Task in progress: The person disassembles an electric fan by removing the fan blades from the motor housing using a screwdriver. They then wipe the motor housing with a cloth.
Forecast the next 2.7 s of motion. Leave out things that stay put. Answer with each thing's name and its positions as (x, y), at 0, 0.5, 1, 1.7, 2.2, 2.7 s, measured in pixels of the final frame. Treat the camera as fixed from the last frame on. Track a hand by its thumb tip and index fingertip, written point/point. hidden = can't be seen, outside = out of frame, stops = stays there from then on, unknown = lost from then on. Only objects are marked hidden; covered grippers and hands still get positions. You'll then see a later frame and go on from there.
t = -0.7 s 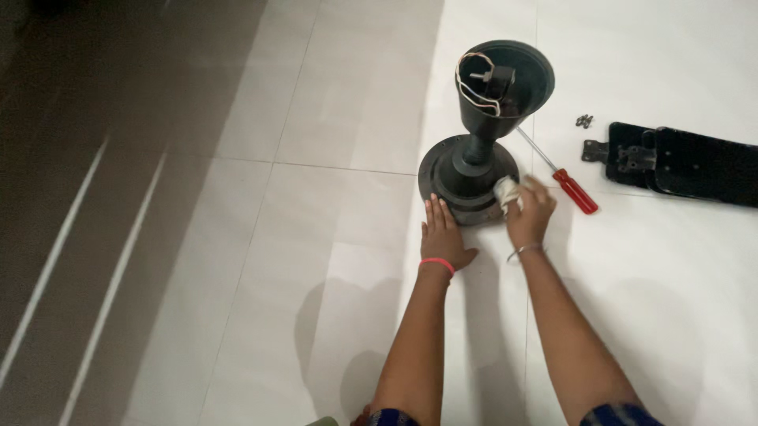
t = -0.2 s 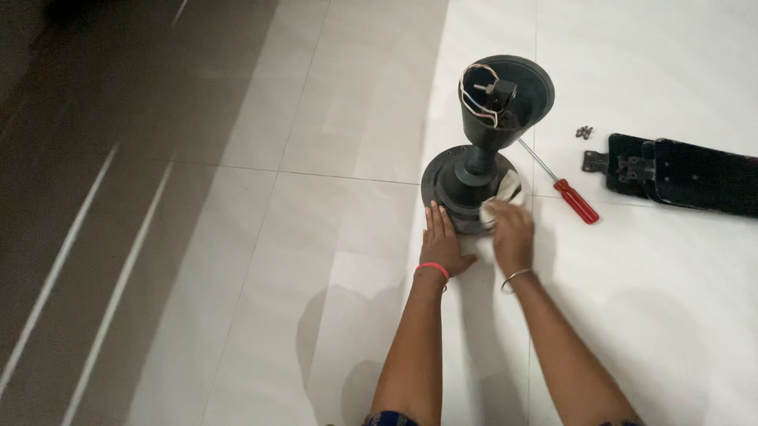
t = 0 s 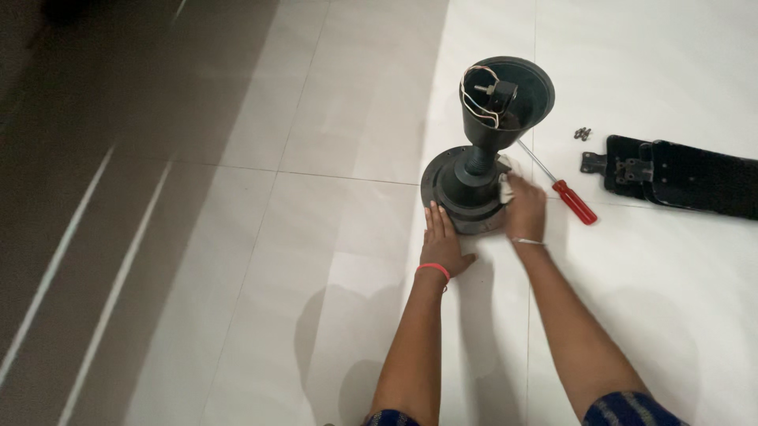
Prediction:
white cloth: (506, 181) (510, 185) (511, 197) (507, 201) (508, 191) (513, 191)
left hand: (476, 258)/(438, 208) (471, 254)/(436, 210) (462, 254)/(437, 209) (461, 247)/(435, 208) (458, 253)/(439, 204) (457, 247)/(436, 204)
right hand: (512, 196)/(506, 178) (514, 205)/(512, 186) (510, 211)/(509, 195) (510, 211)/(507, 196) (507, 202)/(503, 189) (514, 191)/(513, 182)

